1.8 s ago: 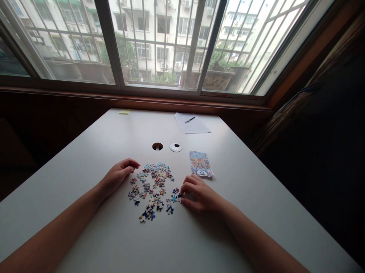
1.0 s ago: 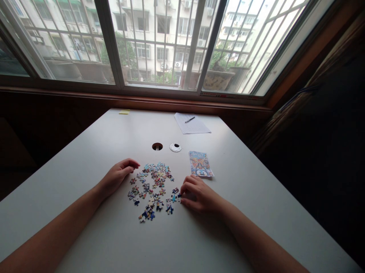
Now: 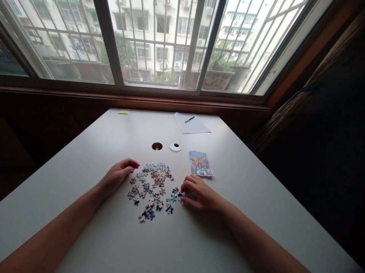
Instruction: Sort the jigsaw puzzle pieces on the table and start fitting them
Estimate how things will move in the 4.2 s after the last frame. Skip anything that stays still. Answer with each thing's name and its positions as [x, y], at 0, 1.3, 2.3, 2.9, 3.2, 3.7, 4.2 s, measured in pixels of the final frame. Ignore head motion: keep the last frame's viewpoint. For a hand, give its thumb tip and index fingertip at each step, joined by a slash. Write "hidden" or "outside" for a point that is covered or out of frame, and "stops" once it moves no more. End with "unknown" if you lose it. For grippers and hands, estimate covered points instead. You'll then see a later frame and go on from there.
left hand: [134, 169]/[139, 166] [149, 205]/[154, 201] [149, 192]/[149, 194] [145, 178]/[150, 178] [143, 175]/[148, 175] [142, 175]/[148, 176] [142, 175]/[148, 178]
right hand: [183, 199]/[183, 194] [182, 195]/[177, 191] [182, 195]/[177, 191] [182, 195]/[176, 190] [182, 195]/[175, 190] [183, 193]/[177, 190] [183, 192]/[176, 189]

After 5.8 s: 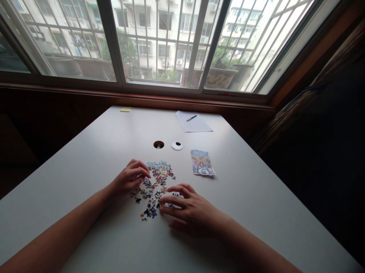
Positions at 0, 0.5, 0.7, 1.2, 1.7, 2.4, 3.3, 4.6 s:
left hand: [144, 176]/[150, 179] [145, 175]/[150, 179] [144, 176]/[150, 179] [147, 187]/[155, 190] [149, 203]/[161, 204] [149, 202]/[160, 202] [143, 183]/[149, 185] [141, 176]/[146, 179]
right hand: [171, 225]/[160, 212] [174, 224]/[161, 216] [173, 228]/[161, 216] [173, 226]/[161, 215] [173, 226]/[161, 213] [176, 215]/[168, 212] [176, 205]/[168, 201] [182, 187]/[178, 187]

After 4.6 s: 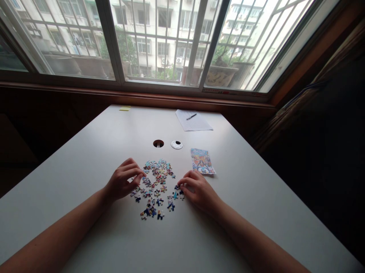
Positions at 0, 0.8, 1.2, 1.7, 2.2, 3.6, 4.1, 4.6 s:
pale blue multicolored puzzle piece: hidden hidden [133, 192] [133, 192] [134, 191] [146, 186] [162, 191] [166, 198]
dark purple and blue puzzle piece: [177, 187] [177, 187] [177, 187] [177, 187] [177, 187] [178, 187] [169, 190] [168, 195]
left hand: [141, 176]/[145, 178] [140, 173]/[144, 176] [131, 165]/[136, 167] [123, 176]/[127, 179] [131, 190]/[136, 191] [144, 187]/[143, 187] [161, 191]/[157, 189] [168, 199]/[164, 196]
right hand: [182, 186]/[178, 186] [183, 187]/[179, 186] [183, 186]/[179, 186] [183, 186]/[179, 186] [183, 186]/[179, 186] [183, 186]/[179, 186] [173, 199]/[168, 191] [172, 197]/[166, 194]

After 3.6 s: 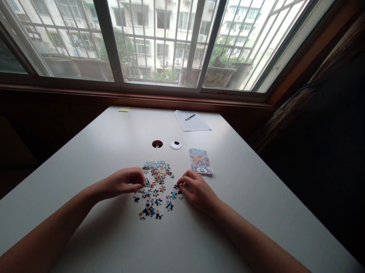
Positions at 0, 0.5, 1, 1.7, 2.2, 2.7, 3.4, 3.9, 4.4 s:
pale blue multicolored puzzle piece: [144, 186] [160, 190] [165, 197] [162, 189] [163, 187] [166, 189] stops
dark purple and blue puzzle piece: [176, 187] [167, 190] [167, 194] [168, 191] stops
left hand: [143, 187]/[142, 187] [160, 191]/[156, 189] [166, 198]/[162, 196] [164, 187]/[160, 187] [163, 184]/[160, 192] [166, 188]/[163, 196] [163, 193]/[165, 189] stops
right hand: [181, 186]/[178, 185] [171, 198]/[166, 191] [170, 197]/[165, 194] [171, 193]/[169, 193] [170, 194]/[169, 190] [172, 190]/[171, 191] stops

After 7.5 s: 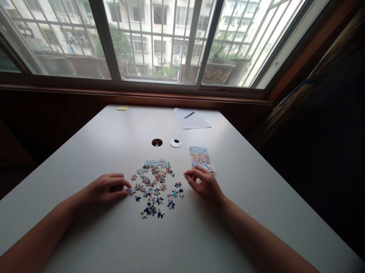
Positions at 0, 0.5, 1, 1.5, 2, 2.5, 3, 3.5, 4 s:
left hand: [126, 192]/[131, 190] [125, 191]/[130, 189] [125, 191]/[130, 189] [123, 186]/[128, 186] [124, 187]/[126, 188] [132, 195]/[136, 196] [139, 217]/[146, 219] [137, 213]/[142, 217] [138, 211]/[144, 212]
right hand: [188, 176]/[184, 177] [187, 178]/[184, 178] [185, 180]/[182, 180] [183, 185]/[178, 185] stops

